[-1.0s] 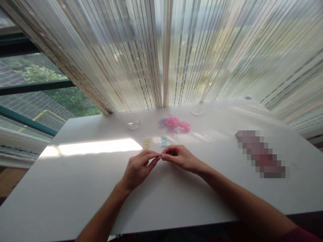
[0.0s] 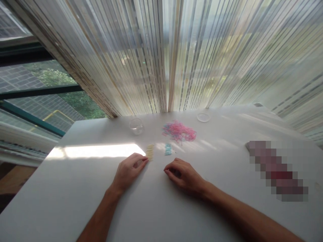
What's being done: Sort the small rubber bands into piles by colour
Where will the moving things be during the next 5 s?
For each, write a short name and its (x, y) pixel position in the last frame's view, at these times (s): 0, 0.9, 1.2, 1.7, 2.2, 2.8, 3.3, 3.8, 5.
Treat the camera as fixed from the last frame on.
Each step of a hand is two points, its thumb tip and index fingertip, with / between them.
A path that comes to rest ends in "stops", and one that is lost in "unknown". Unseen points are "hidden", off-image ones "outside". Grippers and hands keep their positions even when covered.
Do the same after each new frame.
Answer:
left hand: (146, 160)/(148, 159) (155, 160)/(157, 161) (165, 139)/(166, 140) (173, 140)/(173, 141) (167, 137)/(167, 138) (169, 137)/(169, 138) (181, 137)/(182, 136) (175, 140)/(175, 141) (166, 141)/(166, 143)
right hand: (167, 172)/(165, 174) (187, 146)/(192, 130) (177, 146)/(180, 125) (187, 140)/(184, 139) (186, 139)/(185, 139) (188, 135)/(186, 136) (186, 136)/(184, 136) (183, 140)/(180, 140) (185, 135)/(181, 134)

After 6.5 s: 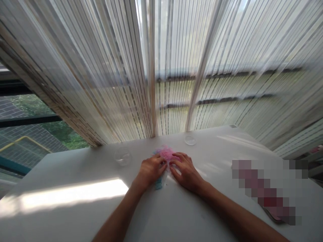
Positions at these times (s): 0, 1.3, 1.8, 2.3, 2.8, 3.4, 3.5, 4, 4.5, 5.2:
small blue rubber band: hidden hidden hidden hidden hidden hidden hidden (170, 163) (161, 165) (157, 185)
left hand: (165, 164)/(165, 164) (167, 164)/(166, 164) (168, 164)/(168, 164) (169, 166)/(169, 163) (168, 164)/(168, 164) (167, 164)/(169, 164) (168, 164)/(169, 163) (168, 163)/(168, 163) (160, 165)/(160, 165) (154, 185)/(155, 185)

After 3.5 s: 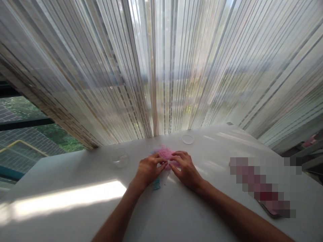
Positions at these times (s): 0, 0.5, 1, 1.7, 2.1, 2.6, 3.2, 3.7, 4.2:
small blue rubber band: hidden (168, 163) (159, 164) (155, 185) hidden hidden hidden hidden hidden
small blue rubber band: hidden hidden hidden hidden hidden hidden (154, 161) (158, 159) (168, 162)
left hand: (166, 164)/(167, 163) (166, 163)/(166, 163) (158, 165)/(158, 165) (152, 185)/(153, 185) (150, 167)/(151, 167) (153, 161)/(153, 160) (152, 161)/(153, 161) (157, 160)/(157, 160) (165, 164)/(165, 164)

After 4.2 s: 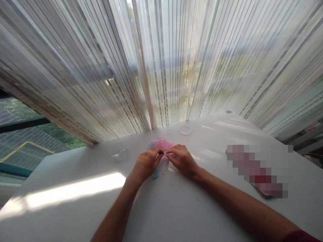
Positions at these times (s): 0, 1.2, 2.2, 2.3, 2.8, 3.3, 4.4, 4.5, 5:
small blue rubber band: (165, 153) (157, 151) (155, 177) (155, 177) (154, 178) (155, 178) hidden hidden hidden
left hand: (162, 155)/(162, 155) (155, 152)/(157, 151) (152, 181)/(153, 177) (152, 181)/(153, 177) (151, 181)/(152, 177) (150, 181)/(151, 176) (154, 181)/(153, 178) stops
right hand: (167, 155)/(166, 155) (169, 154)/(168, 154) (168, 155)/(167, 156) (168, 155)/(167, 156) (162, 164)/(161, 165) (160, 179)/(158, 179) (165, 171)/(151, 165) (165, 172)/(151, 166) (169, 155)/(162, 153)

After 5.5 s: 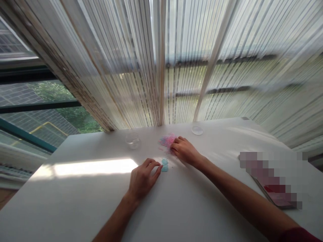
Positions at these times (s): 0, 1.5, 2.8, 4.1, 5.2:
small blue rubber band: (170, 148) (166, 165) (165, 170) hidden hidden
small blue rubber band: hidden hidden hidden (172, 148) (165, 168)
right hand: (172, 149)/(172, 151) (168, 166)/(168, 166) (173, 167)/(171, 168) (173, 149)/(172, 150) (169, 169)/(167, 170)

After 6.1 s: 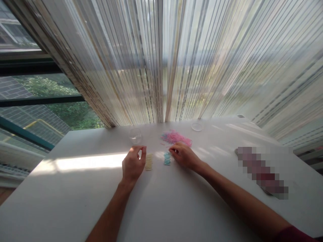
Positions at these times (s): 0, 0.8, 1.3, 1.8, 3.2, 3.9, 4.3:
left hand: (144, 148)/(145, 148) (165, 167)/(166, 162) (166, 166)/(166, 164) (160, 159)/(160, 159) stops
right hand: (170, 151)/(169, 153) (171, 154)/(164, 153) (171, 154)/(164, 153) (188, 142)/(185, 139) (195, 143)/(191, 141) (191, 143)/(188, 143) (191, 144)/(187, 143)

